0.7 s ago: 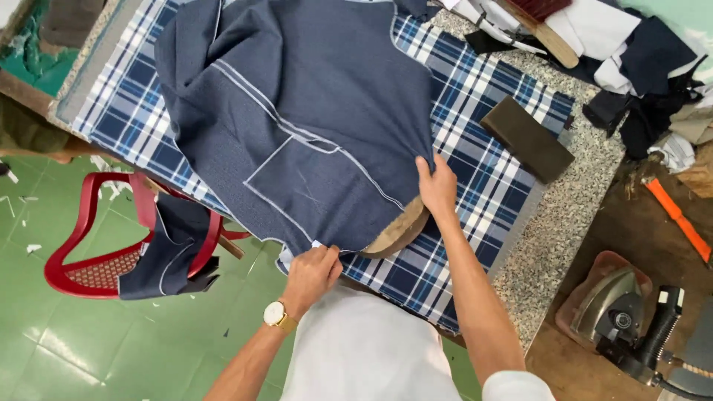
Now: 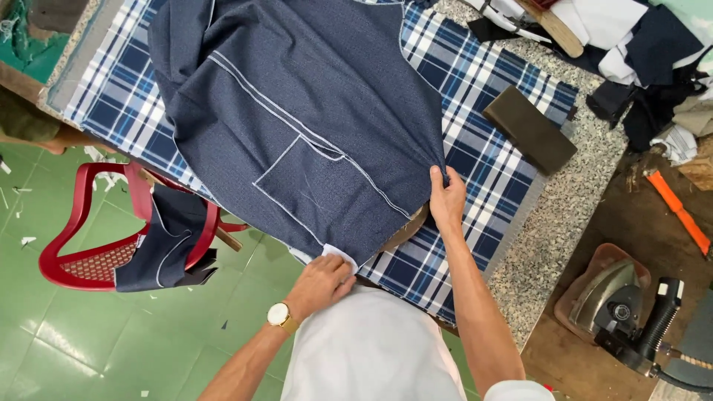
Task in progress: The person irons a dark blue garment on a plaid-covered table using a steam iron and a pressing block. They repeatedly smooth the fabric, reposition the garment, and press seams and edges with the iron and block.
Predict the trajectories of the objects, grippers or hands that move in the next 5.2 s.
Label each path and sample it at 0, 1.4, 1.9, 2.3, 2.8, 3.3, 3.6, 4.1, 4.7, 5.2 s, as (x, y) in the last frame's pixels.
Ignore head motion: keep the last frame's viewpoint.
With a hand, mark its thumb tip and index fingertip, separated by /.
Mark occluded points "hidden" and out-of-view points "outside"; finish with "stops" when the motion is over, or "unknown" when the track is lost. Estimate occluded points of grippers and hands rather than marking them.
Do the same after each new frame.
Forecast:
steam iron: (624, 309) (624, 309) (624, 309) (624, 309) (624, 309) (631, 312) (623, 316) (521, 253) (496, 190) (489, 256)
left hand: (354, 276)/(348, 274) (343, 188)/(362, 174) (367, 212)/(385, 197) (388, 224)/(404, 212) (396, 246)/(409, 212) (397, 247)/(414, 213) (397, 248)/(411, 212) (399, 246)/(411, 214) stops
right hand: (436, 169)/(430, 169) (380, 233)/(410, 198) (498, 242)/(520, 227) (633, 300)/(662, 295) (644, 294)/(679, 296) (644, 289)/(655, 294) (644, 290)/(653, 300) (505, 220)/(523, 221) (486, 155)/(500, 158) (464, 235)/(483, 229)

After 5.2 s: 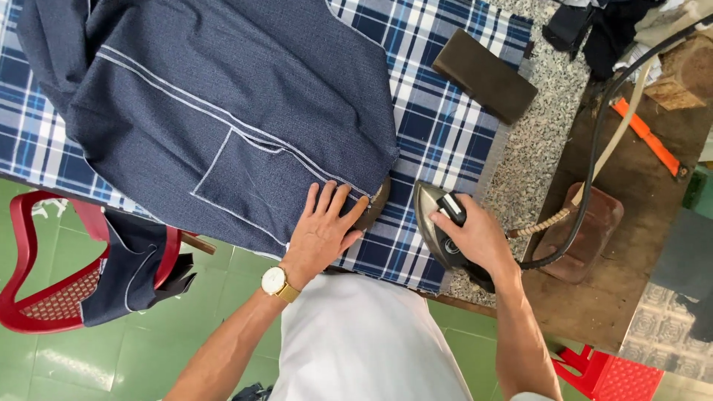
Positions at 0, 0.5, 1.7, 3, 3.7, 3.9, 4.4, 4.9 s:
steam iron: (455, 234) (449, 246) (377, 209) (324, 166) (342, 163) (343, 161) (348, 160) (327, 160)
dark rectangular pressing block: (485, 76) (485, 76) (485, 76) (485, 76) (485, 76) (487, 80) (354, 16) (127, 228)
left hand: (363, 231)/(366, 199) (363, 236)/(365, 197) (308, 183)/(295, 152) (205, 116)/(212, 113) (430, 94)/(463, 35) (462, 110)/(498, 52) (343, 67)/(323, 9) (125, 255)/(162, 217)
right hand: (428, 214)/(449, 200) (427, 231)/(444, 208) (343, 197)/(359, 176) (266, 161)/(282, 143) (272, 162)/(289, 150) (274, 160)/(288, 147) (277, 160)/(293, 147) (263, 158)/(289, 149)

